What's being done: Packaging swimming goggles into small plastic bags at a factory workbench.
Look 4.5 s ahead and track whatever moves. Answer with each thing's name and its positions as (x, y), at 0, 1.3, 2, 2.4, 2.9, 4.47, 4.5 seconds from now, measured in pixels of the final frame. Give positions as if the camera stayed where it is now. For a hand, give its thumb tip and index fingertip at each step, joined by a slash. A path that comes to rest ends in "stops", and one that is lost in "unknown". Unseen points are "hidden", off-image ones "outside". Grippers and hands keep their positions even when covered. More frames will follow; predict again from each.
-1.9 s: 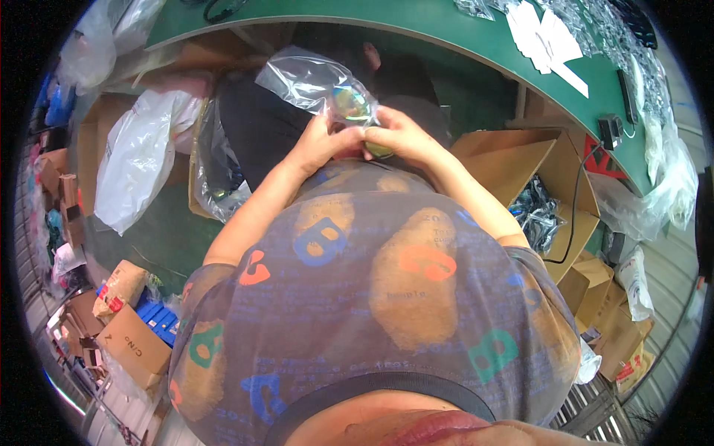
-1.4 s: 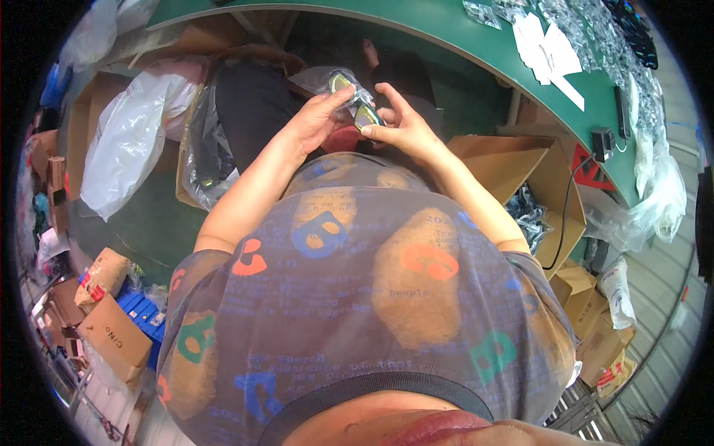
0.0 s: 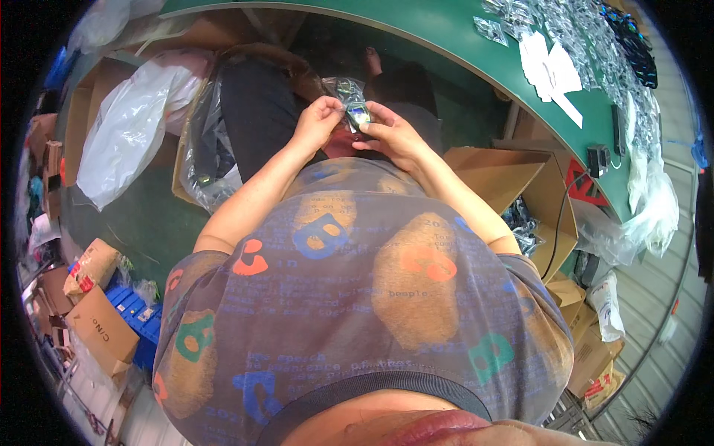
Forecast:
swimming goggles with mirrored lenses: (354, 107) (357, 118) (377, 135) (374, 138) (367, 136) (379, 146) (383, 146)
small clear zip bag: (347, 98) (356, 121) (376, 141) (376, 145) (371, 143) (378, 138) (380, 137)
left hand: (342, 112)/(344, 108) (351, 125)/(342, 123) (332, 104)/(322, 98) (377, 122)/(376, 116) (384, 109)/(380, 102) (364, 144)/(361, 140) (365, 138)/(361, 136)
right hand: (363, 122)/(361, 109) (370, 118)/(367, 110) (393, 116)/(368, 129) (390, 117)/(367, 130) (377, 125)/(363, 127) (407, 116)/(362, 123) (414, 118)/(365, 123)

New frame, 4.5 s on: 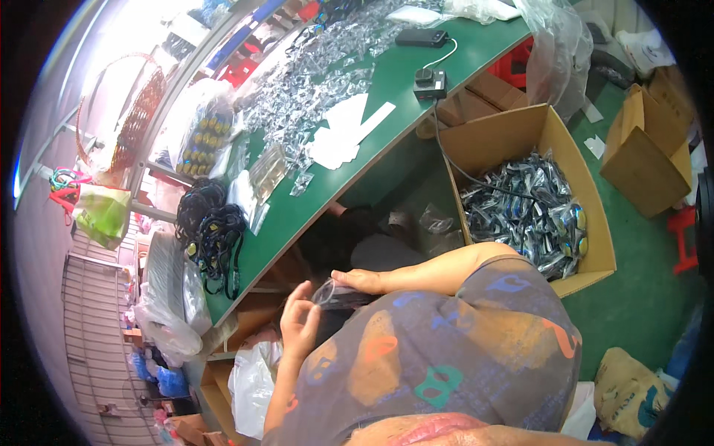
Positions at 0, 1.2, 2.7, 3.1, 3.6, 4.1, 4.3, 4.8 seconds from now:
small clear zip bag: (338, 295) (345, 287) (353, 280) stops
left hand: (318, 309)/(316, 310) (326, 298)/(319, 301) (340, 287)/(340, 281) (338, 282)/(339, 279) (338, 277)/(336, 271) (340, 280)/(340, 271) stops
right hand: (332, 271)/(330, 296) (342, 271)/(340, 284) (351, 260)/(349, 279) (353, 269)/(351, 267) (348, 262)/(350, 263) (347, 263)/(348, 264) (350, 266)/(350, 267) (354, 266)/(353, 263)

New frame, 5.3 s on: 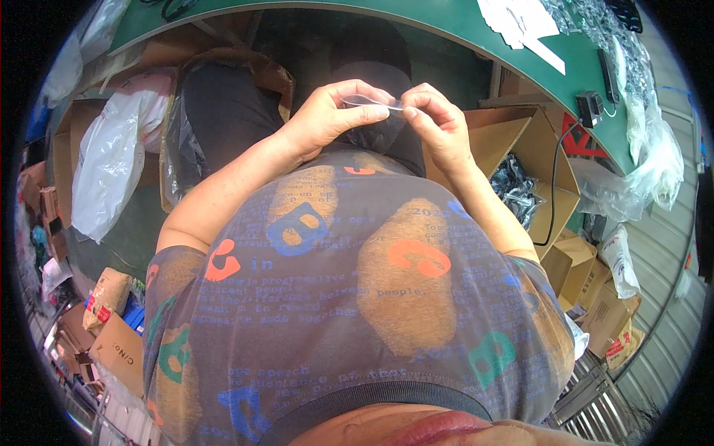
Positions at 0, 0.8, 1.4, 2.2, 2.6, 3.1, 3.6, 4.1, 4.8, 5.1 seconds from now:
small clear zip bag: (378, 126) (376, 128) (373, 140) (379, 136) (379, 129) (379, 127) (385, 129) stops
left hand: (382, 113)/(385, 106) (382, 115)/(385, 106) (366, 127)/(375, 129) (378, 116)/(379, 116) (379, 129)/(383, 110) (384, 119)/(386, 104) (384, 114)/(388, 113) (379, 113)/(386, 111) (385, 118)/(391, 113) (388, 114)/(395, 86)
right hand: (404, 115)/(401, 115) (395, 114)/(395, 112) (386, 139)/(389, 129) (393, 123)/(389, 122) (396, 116)/(398, 110) (390, 110)/(393, 104) (400, 116)/(403, 109) (412, 118)/(411, 112) (407, 115)/(403, 116) (404, 111)/(399, 114)

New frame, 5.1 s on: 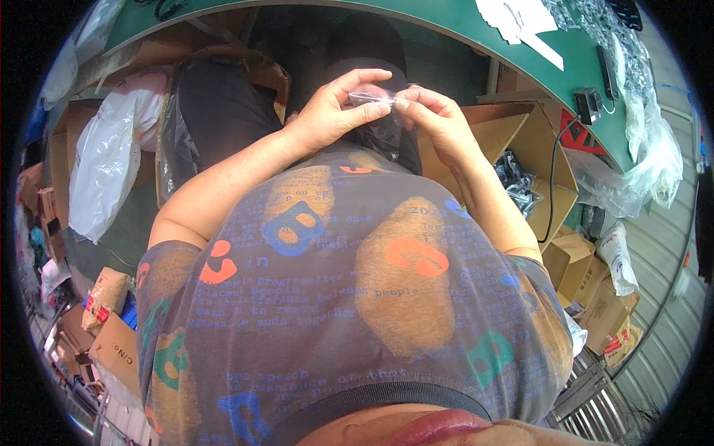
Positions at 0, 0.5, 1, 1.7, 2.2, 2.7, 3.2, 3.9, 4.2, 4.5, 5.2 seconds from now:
left hand: (383, 110)/(390, 81) (385, 111)/(386, 71) (387, 114)/(387, 72) (389, 117)/(389, 71) (392, 120)/(394, 77) (394, 120)/(395, 80) (393, 117)/(393, 71) (394, 119)/(392, 72) (394, 120)/(392, 75) (383, 116)/(385, 83) (377, 113)/(379, 84)
right hand: (399, 107)/(394, 110) (398, 104)/(395, 108) (395, 107)/(391, 107) (388, 98)/(385, 92) (379, 108)/(376, 97) (378, 107)/(386, 101) (385, 109)/(377, 97) (381, 109)/(382, 100) (374, 106)/(375, 98) (362, 105)/(357, 99) (388, 128)/(393, 111)

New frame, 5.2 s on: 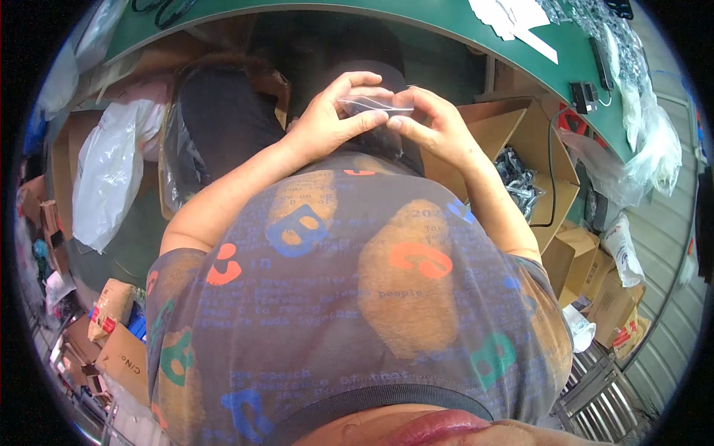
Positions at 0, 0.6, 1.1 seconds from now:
small clear zip bag: (382, 127) (382, 135) (377, 113)
left hand: (379, 113)/(380, 85) (372, 124)/(382, 117) (364, 105)/(369, 100)
right hand: (390, 127)/(394, 111) (385, 123)/(386, 123) (339, 140)/(336, 94)

